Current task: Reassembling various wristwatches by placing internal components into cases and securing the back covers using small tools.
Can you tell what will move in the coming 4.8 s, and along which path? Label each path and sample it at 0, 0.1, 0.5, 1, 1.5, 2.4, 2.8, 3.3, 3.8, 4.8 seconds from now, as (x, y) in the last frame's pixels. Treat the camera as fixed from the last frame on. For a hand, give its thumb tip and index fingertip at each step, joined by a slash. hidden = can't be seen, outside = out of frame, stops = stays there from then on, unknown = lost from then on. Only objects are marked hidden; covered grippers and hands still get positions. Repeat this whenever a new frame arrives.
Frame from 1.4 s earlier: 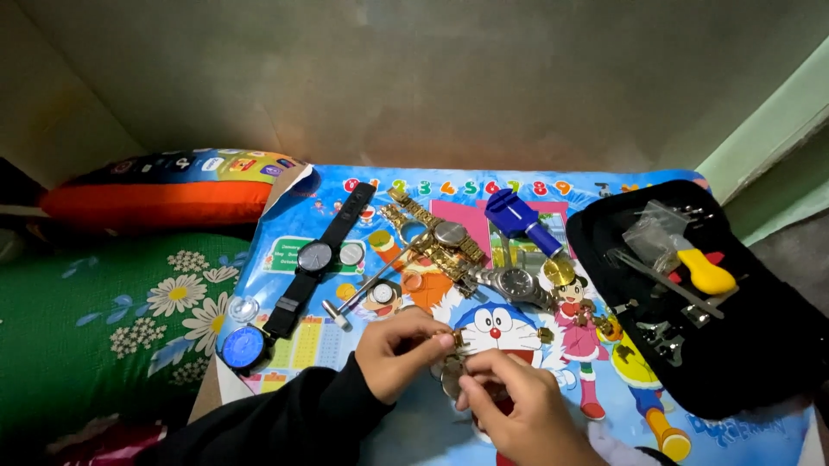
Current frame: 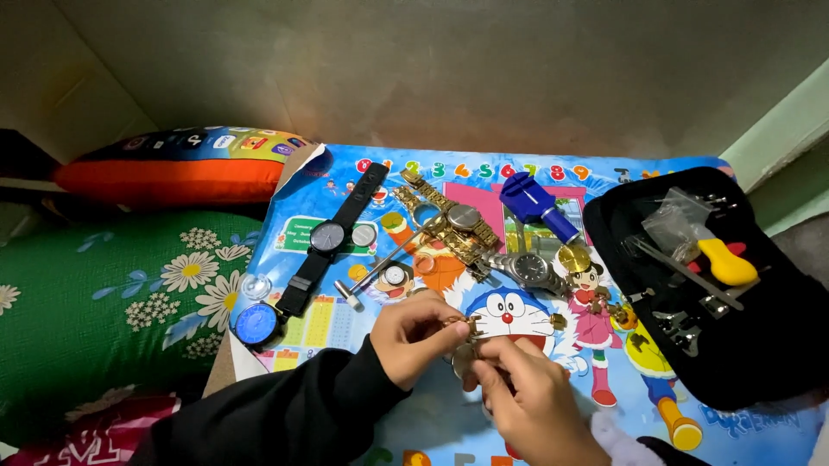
small gold watch movement: (471, 329) (472, 329) (474, 327) (468, 314) (422, 256) (411, 245) (394, 225) (399, 237) (468, 310) (467, 326)
thin metal watch tool: (477, 346) (477, 346) (478, 345) (473, 335) (596, 302) hidden hidden hidden hidden hidden
left hand: (461, 333)/(463, 335) (463, 336)/(465, 335) (464, 337)/(466, 330) (460, 325)/(462, 320) (418, 270)/(420, 265) (412, 250)/(409, 245) (394, 232)/(392, 231) (403, 242)/(400, 238) (464, 324)/(464, 314) (455, 320)/(464, 335)
right hand: (480, 374)/(473, 367) (482, 374)/(474, 366) (481, 371)/(478, 362) (484, 363)/(479, 357) (552, 323)/(576, 333) (495, 334)/(512, 349) (471, 301)/(485, 310) (431, 256)/(449, 254) (488, 315)/(533, 307) (507, 335)/(496, 348)

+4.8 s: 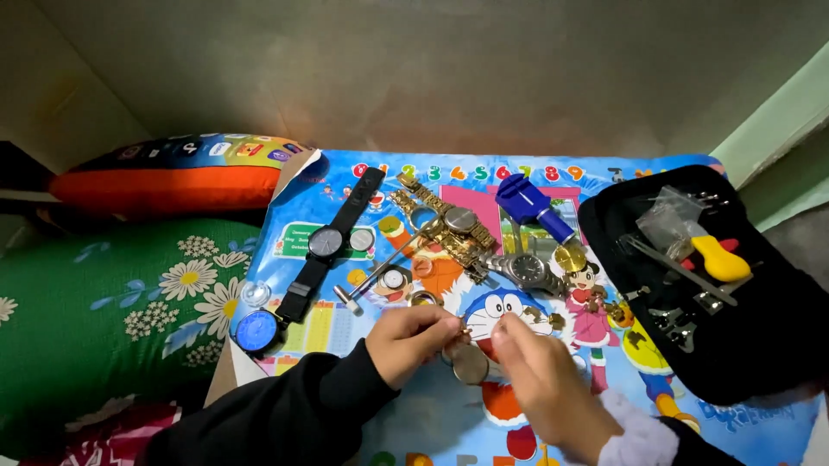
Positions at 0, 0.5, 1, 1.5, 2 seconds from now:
left hand: (452, 324)/(460, 339) (455, 326)/(464, 348) (459, 331)/(463, 351) (461, 332)/(449, 353) (467, 347)/(447, 365)
right hand: (503, 338)/(493, 352) (475, 377)/(478, 397) (476, 377)/(458, 378) (474, 375)/(475, 380) (484, 395)/(457, 367)

